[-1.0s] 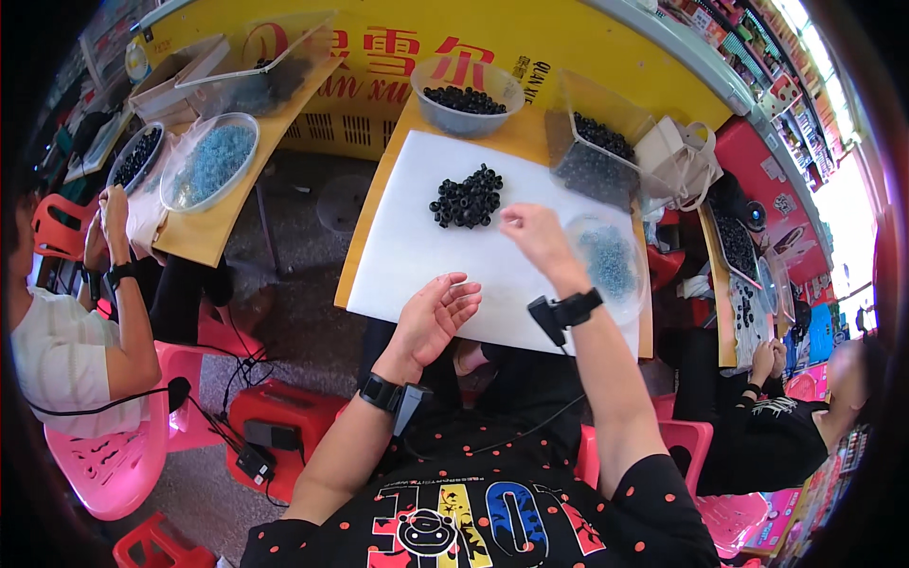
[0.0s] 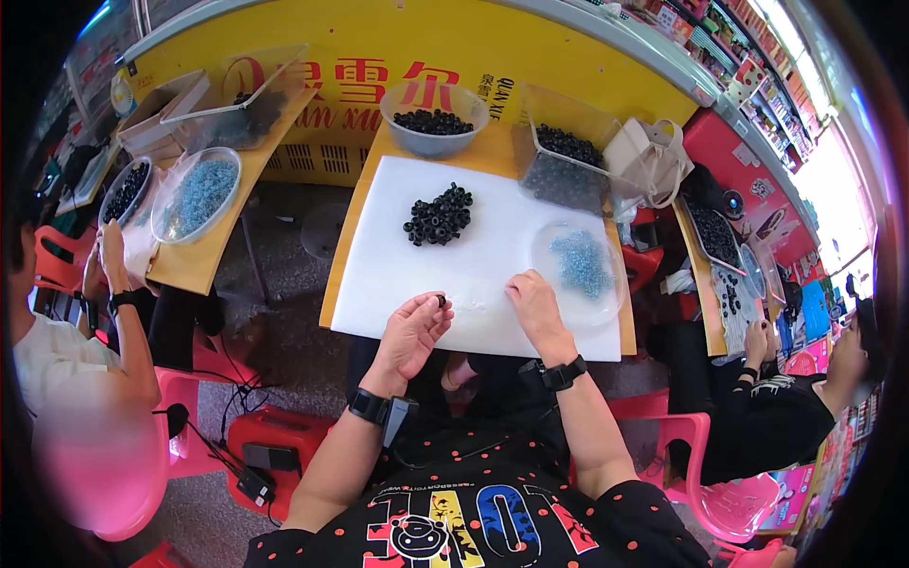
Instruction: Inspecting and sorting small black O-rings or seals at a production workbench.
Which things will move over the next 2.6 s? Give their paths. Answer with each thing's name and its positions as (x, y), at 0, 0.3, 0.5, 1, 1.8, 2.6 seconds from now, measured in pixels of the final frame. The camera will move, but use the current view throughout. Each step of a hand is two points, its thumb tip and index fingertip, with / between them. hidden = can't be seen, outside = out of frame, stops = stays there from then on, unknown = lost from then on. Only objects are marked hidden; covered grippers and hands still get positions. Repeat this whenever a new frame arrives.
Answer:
right hand: (511, 289)/(511, 281) (481, 288)/(475, 284) (465, 301)/(461, 291) (456, 309)/(455, 298) (466, 248)/(466, 242) (462, 304)/(458, 297)

